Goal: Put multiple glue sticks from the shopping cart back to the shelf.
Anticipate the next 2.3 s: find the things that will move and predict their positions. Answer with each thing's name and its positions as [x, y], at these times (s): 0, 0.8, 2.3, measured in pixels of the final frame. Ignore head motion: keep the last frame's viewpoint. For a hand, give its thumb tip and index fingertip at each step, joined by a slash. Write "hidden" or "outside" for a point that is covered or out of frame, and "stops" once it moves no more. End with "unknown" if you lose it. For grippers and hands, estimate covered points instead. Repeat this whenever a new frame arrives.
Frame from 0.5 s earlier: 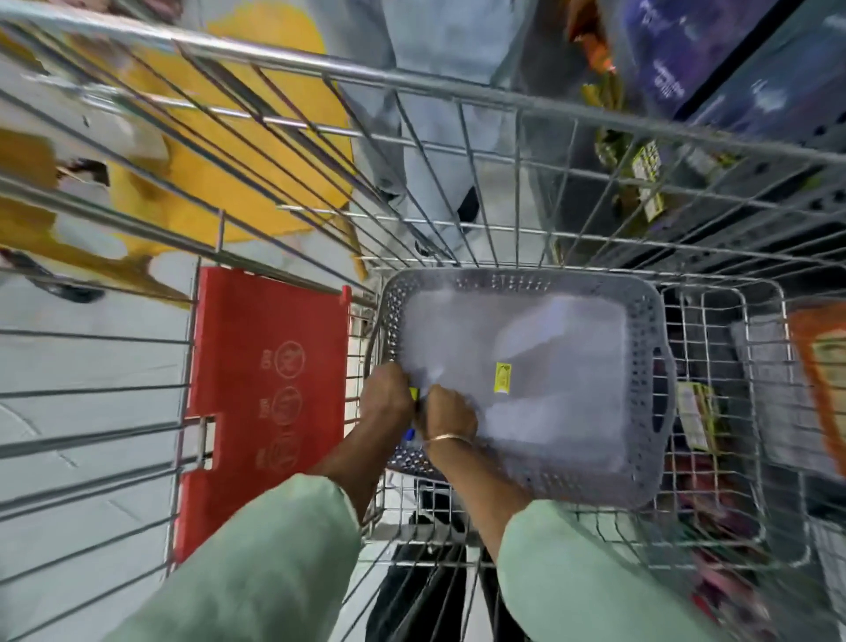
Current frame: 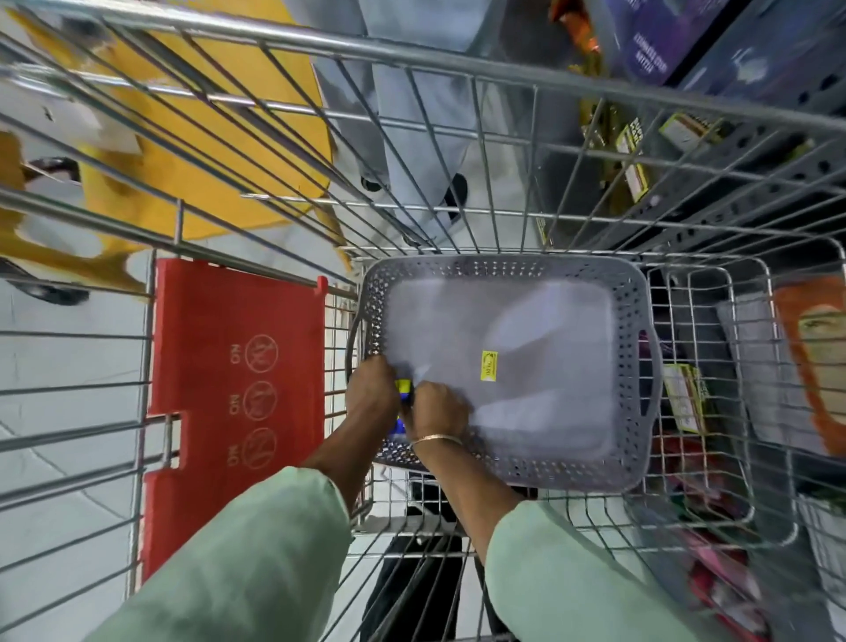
blue glue stick with yellow cap: [403, 390] [676, 283] hidden
blue glue stick with yellow cap: [400, 426] outside hidden
left hand: [383, 380]/[383, 377] [691, 255]/[711, 284] unknown
right hand: [414, 397]/[417, 400] outside unknown

